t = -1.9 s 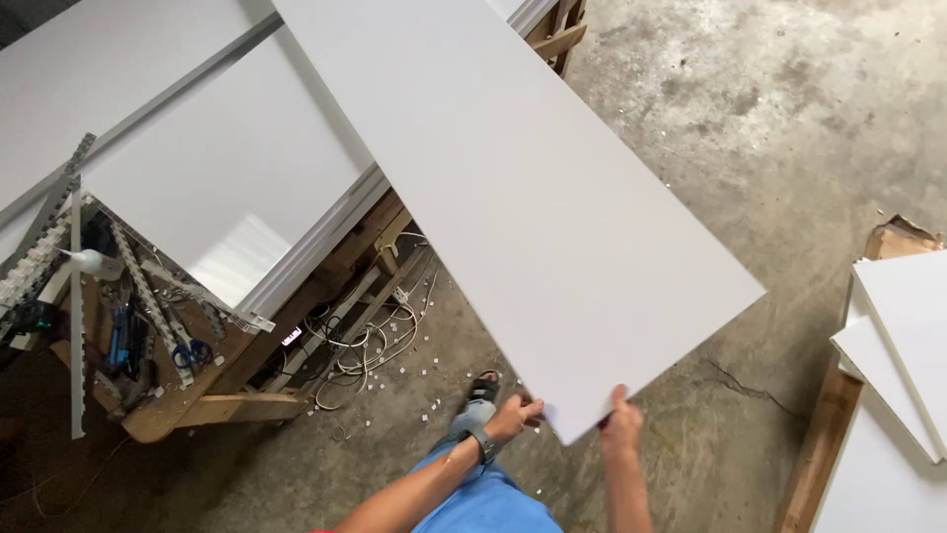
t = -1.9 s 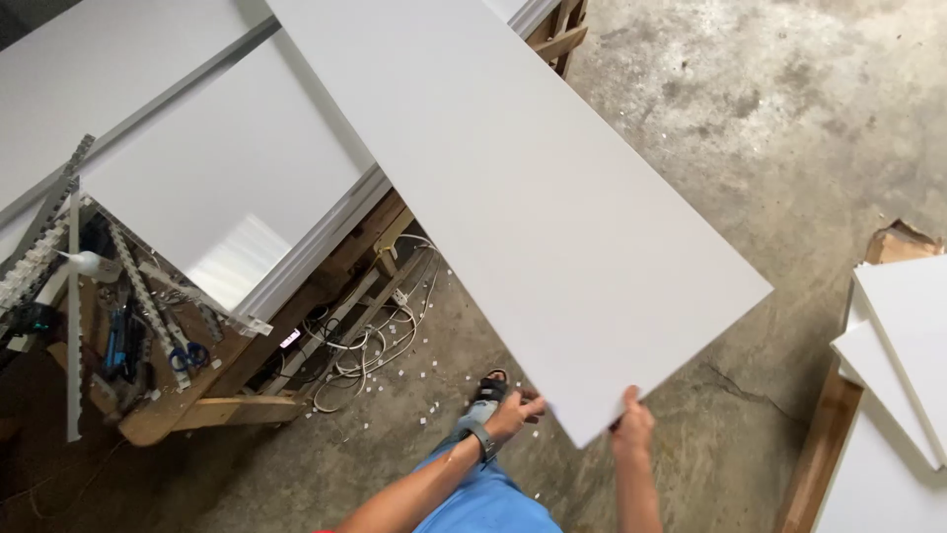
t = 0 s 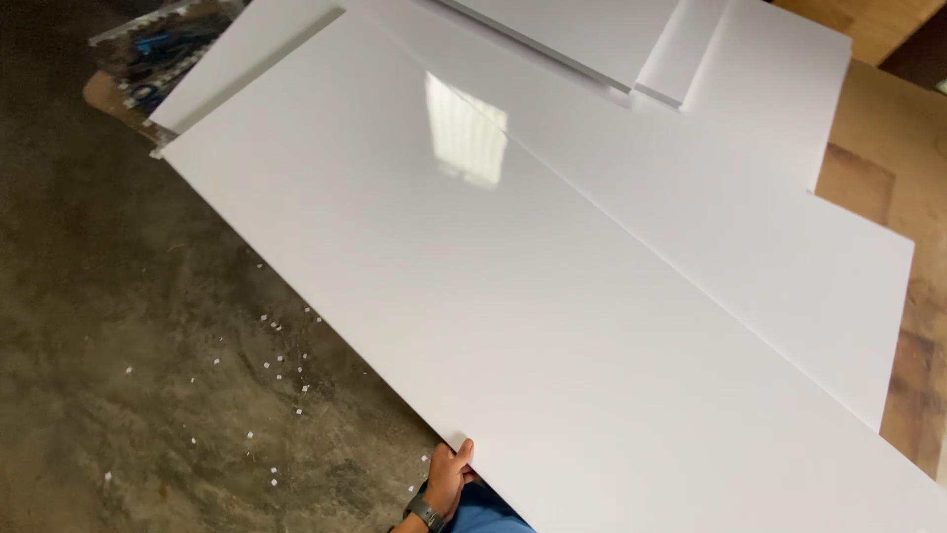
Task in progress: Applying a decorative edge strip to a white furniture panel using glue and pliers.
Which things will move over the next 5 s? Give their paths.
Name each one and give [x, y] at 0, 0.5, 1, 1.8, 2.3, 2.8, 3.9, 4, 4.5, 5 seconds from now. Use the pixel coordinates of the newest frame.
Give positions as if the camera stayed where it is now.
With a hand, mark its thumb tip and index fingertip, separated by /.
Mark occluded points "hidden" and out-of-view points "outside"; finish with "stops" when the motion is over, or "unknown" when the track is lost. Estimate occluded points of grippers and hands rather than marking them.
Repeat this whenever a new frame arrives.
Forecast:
large white furniture panel: [496, 326] [455, 337] [488, 316] [443, 240] [453, 188] [561, 186] [484, 79] [491, 86] [508, 107] [510, 138]
left hand: [469, 439]/[475, 440] [388, 386]/[395, 391] [428, 398]/[436, 403] [216, 475]/[229, 476] unknown

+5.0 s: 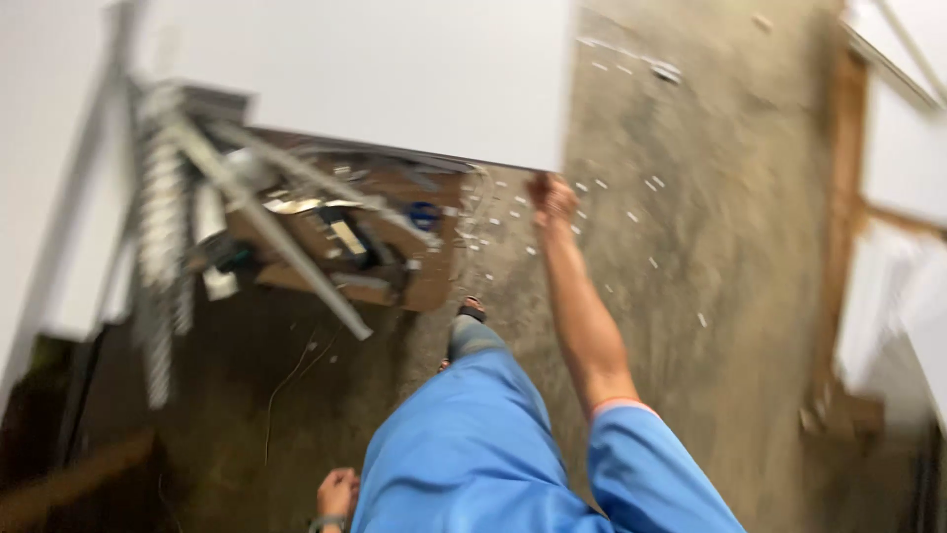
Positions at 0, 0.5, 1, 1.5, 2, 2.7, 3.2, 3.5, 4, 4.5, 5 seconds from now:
large white furniture panel: [417, 62] [465, 35] [465, 35] [419, 75] [440, 75] [418, 56] [416, 99] stops
long grey toothed edge strip: [266, 222] [266, 222] [266, 222] [245, 240] [232, 223] [186, 195] [60, 172] [171, 223] [422, 254] [445, 232] [439, 222]
left hand: [353, 464]/[356, 464] [303, 379]/[310, 376] [181, 250]/[192, 252] [231, 221]/[225, 228] [216, 207]/[219, 207] [185, 206]/[178, 216] [119, 201]/[115, 205] [243, 236]/[248, 232] [291, 222]/[293, 202] [285, 192]/[238, 184] [279, 189]/[235, 175]
right hand: [550, 172]/[547, 172] [397, 222]/[397, 232] [442, 191]/[426, 200] [492, 193]/[469, 197] [505, 185]/[480, 192] [495, 175]/[472, 191] [448, 231]/[431, 243] [427, 307]/[402, 278] [570, 281]/[566, 272] [569, 252]/[566, 247] [558, 244]/[556, 239]

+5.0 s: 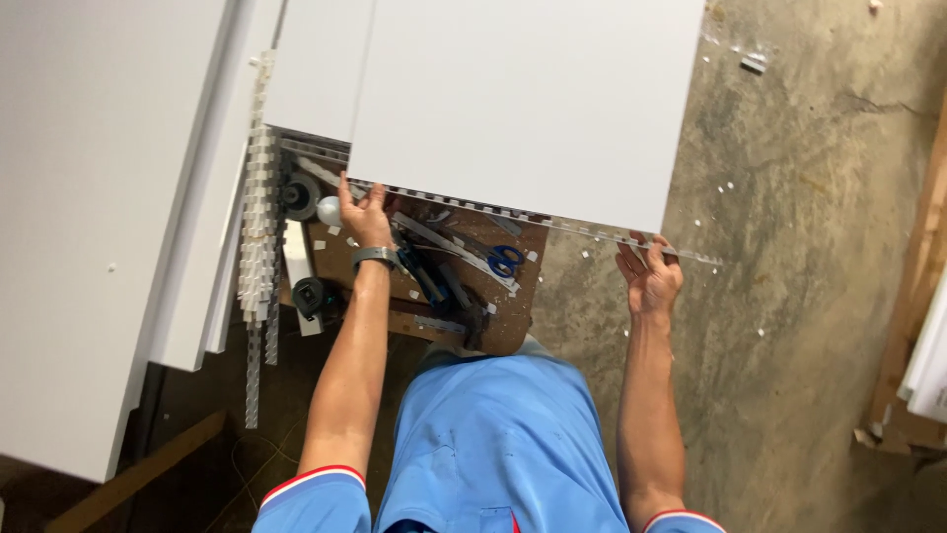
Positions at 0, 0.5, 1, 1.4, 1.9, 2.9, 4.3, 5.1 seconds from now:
long grey toothed edge strip: [533, 218] [512, 221] [514, 224] [517, 222] [520, 222] [487, 246] [484, 225] [499, 221]
left hand: [381, 184]/[341, 169] [369, 195]/[335, 184] [363, 201]/[336, 185] [364, 200]/[339, 184] [366, 199]/[343, 184] [311, 214]/[294, 201] [352, 223]/[335, 177] [442, 228]/[469, 178]
right hand: [658, 244]/[655, 238] [642, 244]/[643, 233] [647, 248]/[646, 231] [660, 248]/[649, 232] [662, 242]/[654, 230] [642, 270]/[640, 263] [622, 228]/[625, 230] [628, 228]/[628, 227]

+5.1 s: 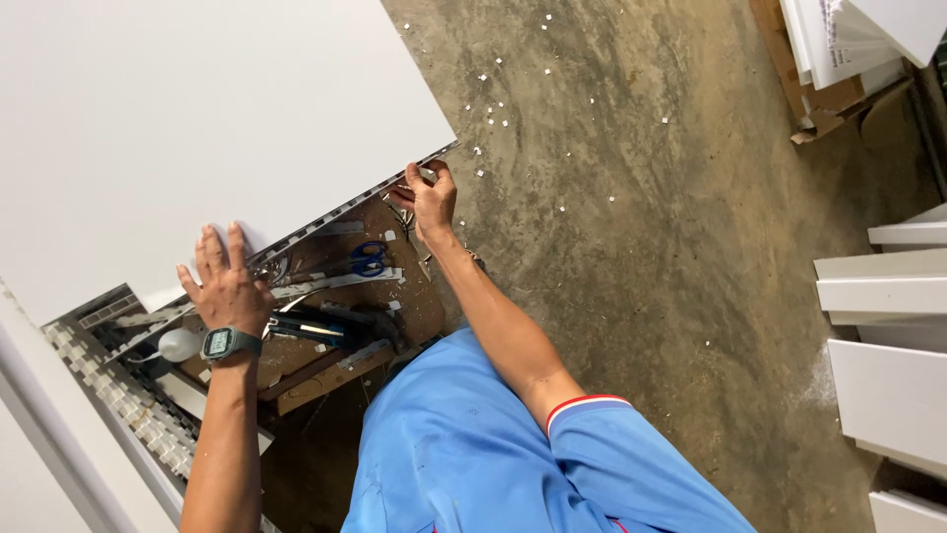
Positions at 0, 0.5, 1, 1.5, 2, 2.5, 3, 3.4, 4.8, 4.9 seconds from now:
long grey toothed edge strip: [293, 240] [312, 225] [366, 217] [147, 238] [249, 252] [263, 255] [273, 250] [270, 248] [281, 228] [278, 229]
left hand: [254, 281]/[234, 222] [273, 249]/[267, 232] [332, 230]/[335, 208] [268, 209]/[282, 202] [196, 280]/[202, 278] [174, 298]/[190, 292] [182, 295]/[193, 296] [174, 292]/[186, 299] [222, 256]/[218, 258] [221, 256]/[216, 258]
right hand: [411, 165]/[416, 163] [446, 160]/[452, 157] [438, 184]/[425, 176] [403, 242]/[372, 244] [427, 184]/[417, 189] [405, 173]/[410, 174] [405, 170]/[408, 174] [402, 163]/[405, 175] [453, 143]/[432, 151] [451, 143]/[430, 149]

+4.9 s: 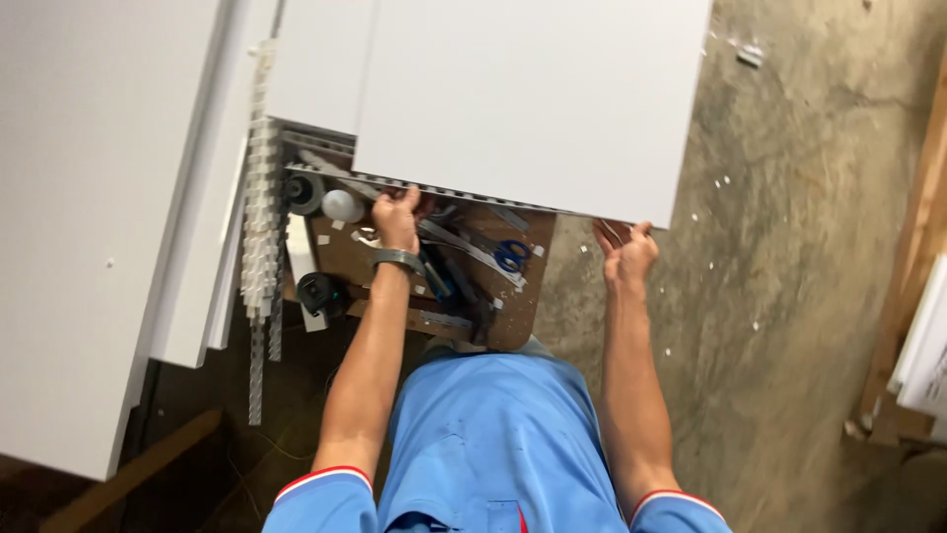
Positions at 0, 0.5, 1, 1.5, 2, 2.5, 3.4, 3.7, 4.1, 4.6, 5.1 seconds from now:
large white furniture panel: [530, 96] [530, 96] [530, 96] [530, 96] [530, 96] [530, 96] [530, 96] [530, 96] [541, 61] [544, 52] [565, 15]
long grey toothed edge strip: [476, 198] [472, 198] [471, 198] [470, 199] [460, 198] [427, 139] [255, 104] [262, 56] stops
metal pliers: [410, 248] [410, 248] [410, 248] [410, 248] [410, 248] [410, 248] [410, 248] [436, 240] [445, 234] [456, 224] [594, 296]
left hand: [411, 186]/[405, 185] [413, 186]/[409, 191] [410, 182]/[409, 187] [412, 188]/[412, 192] [407, 185]/[406, 190] [391, 119]/[393, 120] [226, 113]/[243, 111] [303, 80]/[307, 77] [421, 130]/[370, 105] [416, 134]/[397, 144] [432, 116]/[424, 129]
right hand: [648, 221]/[624, 213] [648, 218]/[622, 212] [649, 217]/[623, 210] [646, 222]/[620, 211] [641, 225]/[618, 219] [585, 243]/[580, 234] [405, 268]/[422, 245] [446, 271]/[458, 244] [451, 280]/[457, 259] [473, 265]/[480, 256] [577, 315]/[546, 326]

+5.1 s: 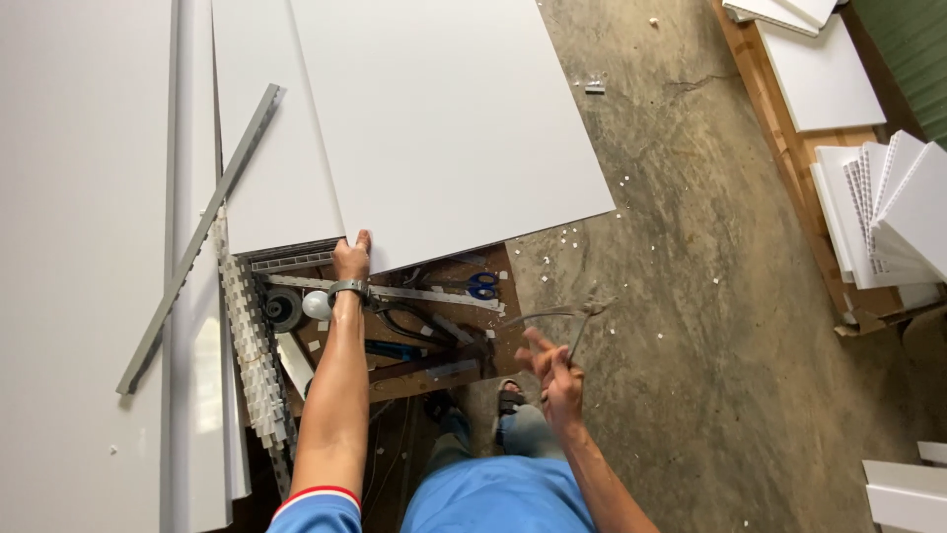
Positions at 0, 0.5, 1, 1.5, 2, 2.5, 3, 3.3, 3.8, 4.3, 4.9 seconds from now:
large white furniture panel: [444, 118] [437, 151] [442, 164] [474, 214] [491, 236] [491, 236] [491, 236] [478, 237] [479, 240] [479, 238] [491, 240]
metal pliers: [570, 326] [600, 296] [612, 309] [627, 326] [592, 360] [562, 341] [556, 350] [539, 343] [542, 334] [513, 335] [544, 345]
left hand: [365, 232]/[361, 246] [370, 336]/[373, 343] [386, 339]/[384, 337] [409, 324]/[380, 317] [554, 361]/[545, 367] [543, 346]/[547, 354] [401, 321]/[345, 318] [391, 316]/[370, 324] [390, 318]/[366, 327] [395, 318]/[370, 327] [410, 306]/[361, 311]
right hand: [564, 350]/[542, 372] [594, 304]/[587, 292] [588, 272]/[571, 271] [602, 352]/[619, 318] [593, 410]/[574, 367] [553, 376]/[543, 359] [551, 359]/[534, 341] [538, 349]/[520, 333] [537, 338]/[519, 328] [513, 333]/[482, 354] [538, 346]/[532, 354]

